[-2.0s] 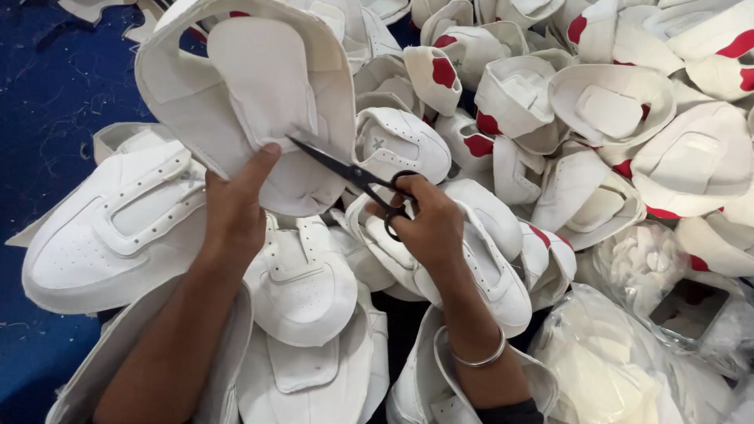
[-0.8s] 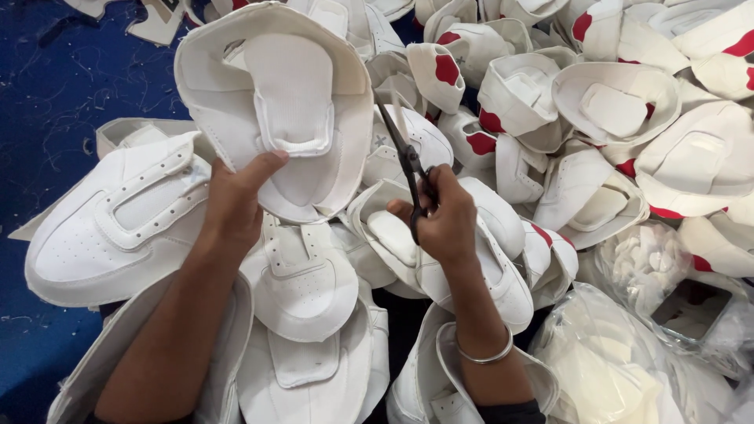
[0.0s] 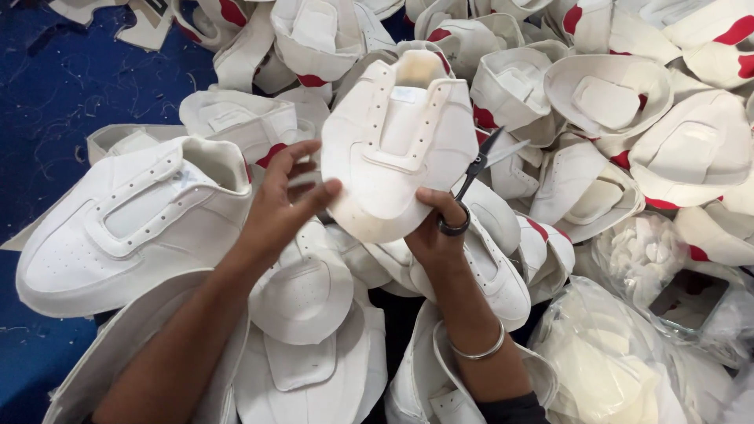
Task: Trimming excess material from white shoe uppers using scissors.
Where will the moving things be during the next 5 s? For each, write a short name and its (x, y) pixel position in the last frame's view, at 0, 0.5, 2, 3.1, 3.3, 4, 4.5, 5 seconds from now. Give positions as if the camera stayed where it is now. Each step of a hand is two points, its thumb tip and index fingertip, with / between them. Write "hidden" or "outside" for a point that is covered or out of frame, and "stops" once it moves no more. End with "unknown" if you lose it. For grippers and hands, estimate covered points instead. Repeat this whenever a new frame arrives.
black-handled scissors: (477, 165) (436, 143) (363, 166) (347, 179) (365, 163) (414, 140) (557, 156) (444, 135)
white shoe upper with red heel patch: (397, 144) (315, 125) (253, 100) (269, 108) (268, 108) (322, 123) (535, 79) (736, 127)
left hand: (335, 186)/(316, 146) (313, 175)/(308, 138) (272, 148)/(260, 114) (288, 160)/(269, 124) (283, 157)/(274, 122) (305, 171)/(299, 130) (348, 217)/(348, 207) (342, 210)/(340, 200)
right hand: (425, 193)/(410, 150) (394, 176)/(390, 184) (380, 192)/(399, 193) (360, 206)/(390, 208) (363, 200)/(392, 206) (402, 197)/(389, 196) (569, 155)/(556, 125) (417, 155)/(431, 163)

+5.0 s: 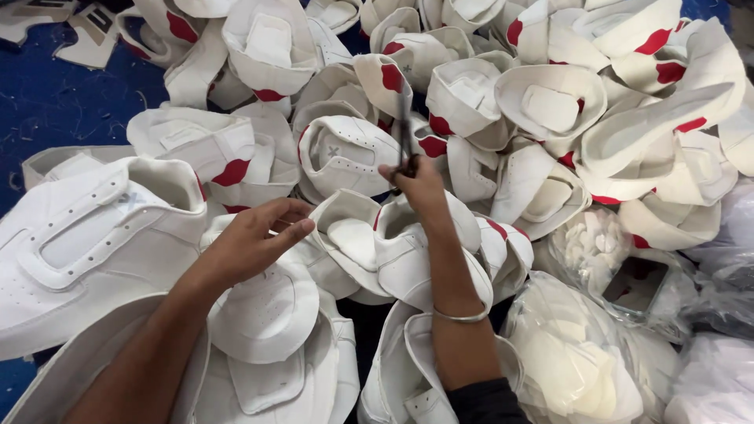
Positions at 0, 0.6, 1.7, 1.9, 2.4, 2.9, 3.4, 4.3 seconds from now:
black-handled scissors: (405, 147) (420, 140) (459, 154) (391, 151) (351, 153) (334, 176) (382, 144) (389, 159)
white shoe upper with red heel patch: (348, 155) (348, 154) (328, 150) (285, 149) (246, 128) (245, 126) (281, 144) (250, 129)
left hand: (312, 225)/(309, 216) (314, 227)/(310, 218) (292, 194)/(301, 165) (253, 168)/(254, 142) (205, 155)/(206, 129) (201, 152)/(202, 125) (244, 183)/(236, 140) (253, 181)/(247, 140)
right hand: (382, 168)/(395, 175) (392, 155)/(403, 162) (404, 171)/(398, 149) (348, 191)/(332, 173) (329, 208)/(376, 199) (337, 225)/(376, 201) (402, 180)/(368, 200) (360, 191)/(363, 194)

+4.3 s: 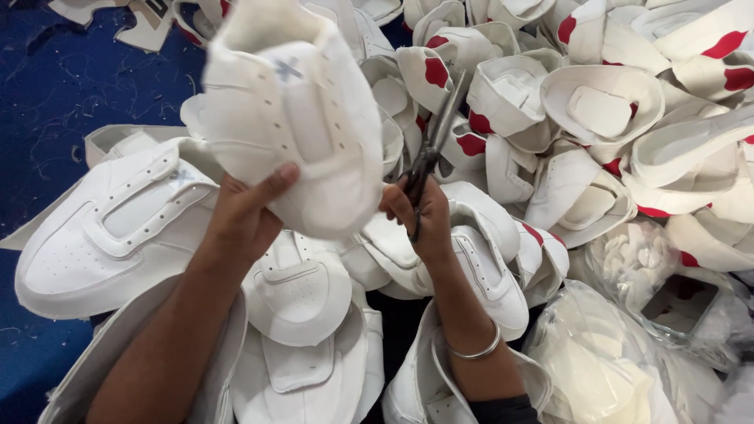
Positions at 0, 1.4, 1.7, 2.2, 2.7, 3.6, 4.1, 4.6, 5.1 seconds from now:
black-handled scissors: (426, 157) (368, 166) (357, 181) (396, 162) (449, 159) (474, 172) (470, 171) (459, 165) (327, 204)
white shoe upper with red heel patch: (295, 120) (240, 105) (253, 112) (265, 111) (361, 164) (376, 153) (372, 158) (351, 141) (255, 95)
left hand: (292, 172)/(288, 131) (245, 142)/(236, 107) (232, 137)/(245, 110) (260, 152)/(262, 127) (360, 271)/(375, 212) (331, 194)/(335, 178) (330, 193)/(332, 194) (309, 177)/(310, 180) (254, 145)/(257, 149)
right hand: (395, 188)/(397, 191) (358, 203)/(400, 212) (343, 222)/(393, 206) (363, 204)/(394, 198) (377, 212)/(386, 178) (395, 211)/(393, 174) (393, 217)/(389, 167) (395, 189)/(397, 169) (372, 236)/(353, 272)

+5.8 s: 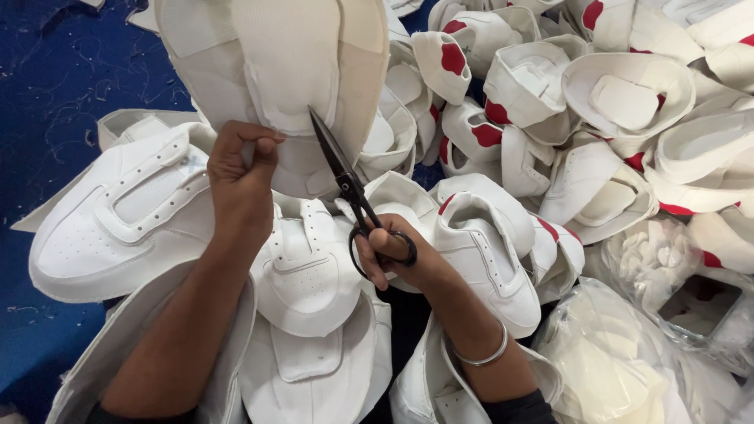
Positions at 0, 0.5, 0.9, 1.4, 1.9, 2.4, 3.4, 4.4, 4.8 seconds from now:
black-handled scissors: (349, 186) (349, 189) (349, 190) (347, 191) (450, 171) (483, 161) (468, 139) (337, 204) (339, 203)
white shoe upper with red heel patch: (278, 80) (305, 86) (314, 96) (316, 95) (373, 129) (376, 152) (340, 129) (298, 93) (295, 89)
left hand: (273, 140)/(275, 140) (287, 146)/(286, 145) (269, 133)/(267, 137) (267, 132)/(266, 138) (308, 153)/(307, 138) (323, 171)/(338, 143) (289, 149)/(292, 146) (267, 135)/(267, 129) (265, 134)/(263, 130)
right hand: (385, 234)/(370, 256) (410, 217)/(372, 254) (408, 202)/(379, 255) (394, 226)/(382, 253) (394, 210)/(370, 181) (412, 214)/(407, 154) (435, 170)/(423, 183) (394, 216)/(365, 271) (402, 206)/(371, 266)

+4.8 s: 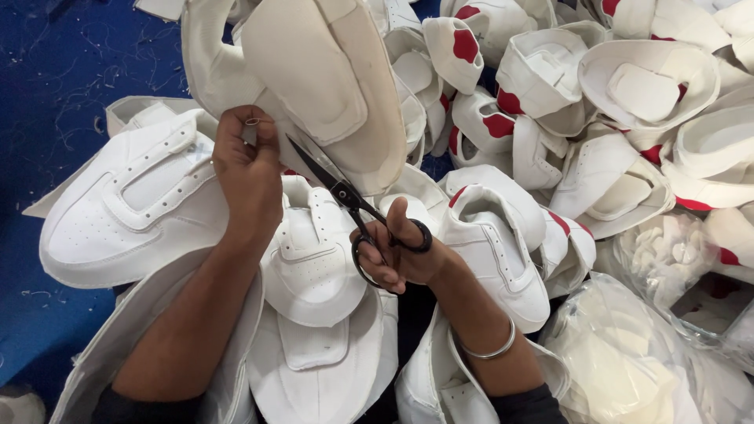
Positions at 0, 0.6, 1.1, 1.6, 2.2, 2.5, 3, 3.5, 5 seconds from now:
black-handled scissors: (345, 194) (344, 195) (348, 190) (346, 189) (434, 185) (496, 179) (503, 197) (502, 204) (354, 183)
white shoe upper with red heel patch: (300, 77) (308, 79) (316, 86) (318, 88) (329, 89) (364, 110) (366, 120) (371, 125) (307, 63)
left hand: (270, 123)/(268, 119) (277, 123)/(276, 121) (284, 127)/(283, 125) (286, 132)/(283, 127) (286, 127)/(272, 91) (317, 141)/(318, 111) (307, 158)/(312, 145) (328, 157)/(332, 146) (288, 127)/(273, 89)
right hand: (409, 198)/(377, 259) (410, 201)/(377, 260) (413, 198)/(381, 258) (410, 196)/(379, 257) (399, 243)/(392, 212) (408, 195)/(423, 150) (415, 205)/(434, 176) (421, 209)/(438, 188) (383, 235)/(369, 241)

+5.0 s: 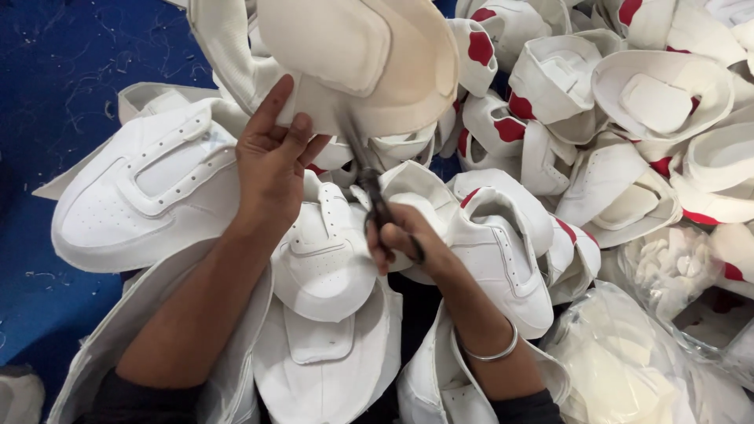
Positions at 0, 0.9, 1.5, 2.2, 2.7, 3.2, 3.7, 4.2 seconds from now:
black-handled scissors: (369, 180) (359, 180) (369, 174) (518, 178) (513, 189) (535, 169) (504, 173) (509, 175)
white shoe upper with red heel patch: (328, 57) (337, 61) (355, 68) (404, 115) (402, 120) (420, 106) (355, 146) (361, 133)
left hand: (305, 120)/(291, 81) (310, 120)/(295, 83) (321, 124)/(307, 89) (362, 162)/(359, 128) (369, 163)/(370, 148) (372, 160)/(373, 139) (377, 183)/(377, 167) (382, 189)/(374, 181)
right hand: (397, 234)/(380, 239) (413, 208)/(376, 244) (423, 205)/(378, 239) (403, 204)/(411, 166) (409, 202)/(409, 172) (422, 193)/(415, 170) (419, 184)/(420, 161) (429, 182)/(441, 183)

